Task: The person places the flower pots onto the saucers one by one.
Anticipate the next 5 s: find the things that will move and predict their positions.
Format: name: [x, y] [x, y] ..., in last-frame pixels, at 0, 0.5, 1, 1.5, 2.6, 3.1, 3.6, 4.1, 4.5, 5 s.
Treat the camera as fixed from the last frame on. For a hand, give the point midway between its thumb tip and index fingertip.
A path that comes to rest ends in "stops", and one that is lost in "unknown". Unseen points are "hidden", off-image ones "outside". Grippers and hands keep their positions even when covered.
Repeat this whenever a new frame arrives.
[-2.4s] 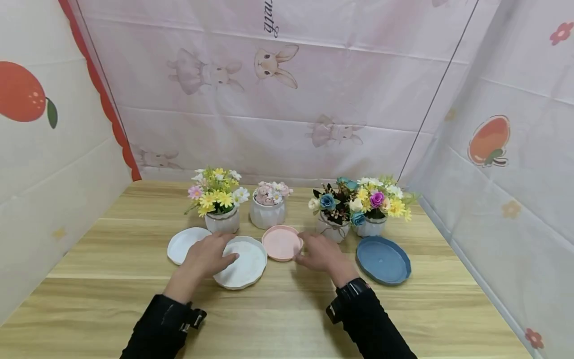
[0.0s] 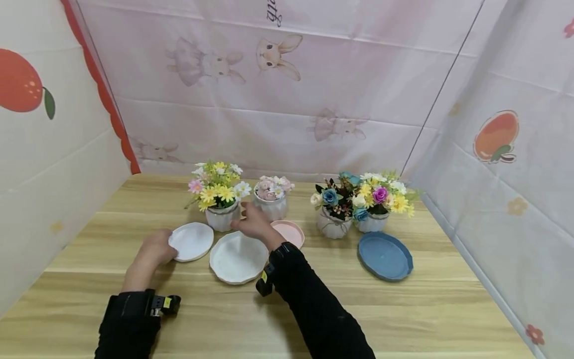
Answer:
small white saucer: hidden [190, 241] [190, 242] [190, 241] [185, 245] [170, 258] stops
white pot of yellow daisies: [221, 202] [220, 203] [220, 203] [220, 202] [221, 202] [221, 202] [220, 202] [222, 199] [222, 197] [203, 204]
right hand: [232, 212] [227, 206] [222, 204] [219, 204] [220, 206] [220, 207] [218, 207] [221, 201] [220, 200] [200, 207]

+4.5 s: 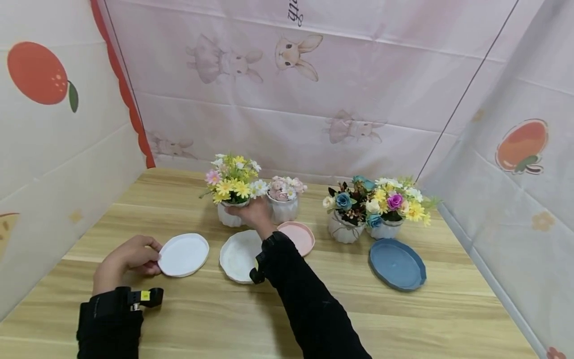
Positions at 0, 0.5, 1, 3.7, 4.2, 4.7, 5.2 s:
white pot of yellow daisies: [235, 195] [217, 202] [196, 209] [173, 229] stops
right hand: [232, 198] [212, 204] [192, 211] [174, 230] [177, 232] [193, 240] [202, 245]

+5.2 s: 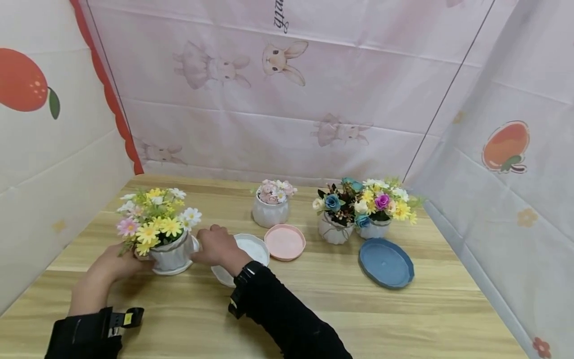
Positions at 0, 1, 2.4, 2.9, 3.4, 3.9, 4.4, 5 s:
large white scalloped saucer: [243, 257] [243, 257] [243, 257] [243, 257] [240, 259] [240, 260] [240, 257] [237, 237]
right hand: [193, 250] [219, 247] [259, 232] [271, 221] [276, 209] [272, 199] stops

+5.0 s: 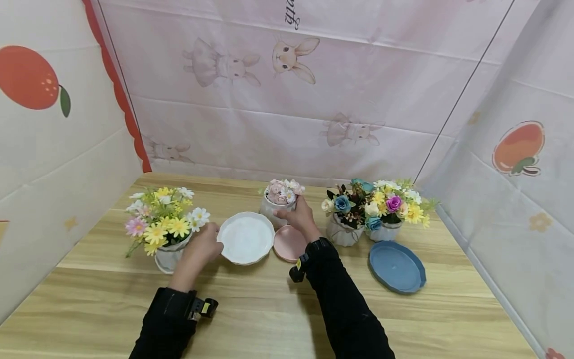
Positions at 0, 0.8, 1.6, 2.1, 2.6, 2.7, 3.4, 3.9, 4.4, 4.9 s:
large white scalloped saucer: [246, 238] [242, 242] [242, 242] [243, 241] [243, 245] [242, 246] [242, 252] stops
white pot of pale pink flowers: [280, 204] [280, 205] [281, 199] [270, 206] [253, 215] [251, 216] [243, 229] stops
left hand: [215, 240] [213, 250] stops
right hand: [280, 203] [281, 202] [280, 197] [271, 202] [255, 211] [253, 213] [245, 224] stops

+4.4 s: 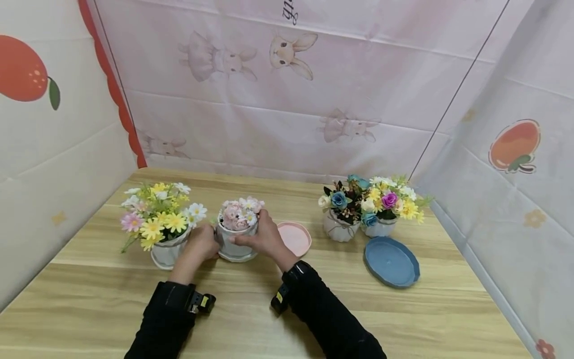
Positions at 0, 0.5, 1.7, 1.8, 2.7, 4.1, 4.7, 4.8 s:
large white scalloped saucer: [239, 248] [240, 248] [239, 238] [239, 236] [238, 228] [239, 228] stops
white pot of pale pink flowers: [238, 227] [240, 227] [239, 216] [239, 214] [238, 208] stops
left hand: [211, 246] [213, 247] [214, 228] [214, 224] [216, 215] [221, 226] [224, 231] [226, 233]
right hand: [241, 223] [243, 222] [241, 212] [240, 210] [241, 204] [248, 218] [258, 227] [261, 228]

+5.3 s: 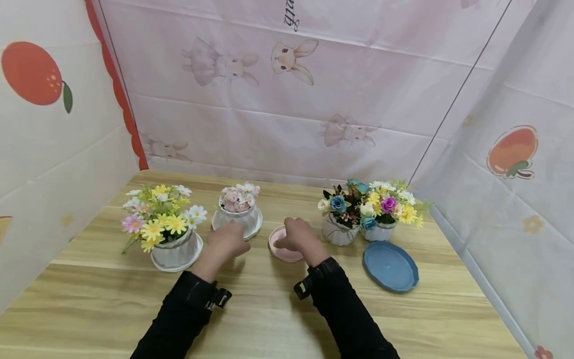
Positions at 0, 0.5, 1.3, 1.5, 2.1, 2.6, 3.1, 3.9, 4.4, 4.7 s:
pink saucer: [288, 243] [288, 243] [288, 243] [290, 243] [290, 244] [290, 243] [290, 243] [293, 235] stops
left hand: [238, 243] [253, 247] [266, 244] [266, 243] [266, 245] [266, 245] [267, 243] [271, 238] [271, 233] [271, 233]
right hand: [276, 239] [297, 242] [317, 245] [325, 243] [341, 235] [341, 218] [341, 218] [342, 220] [341, 216] [342, 215]

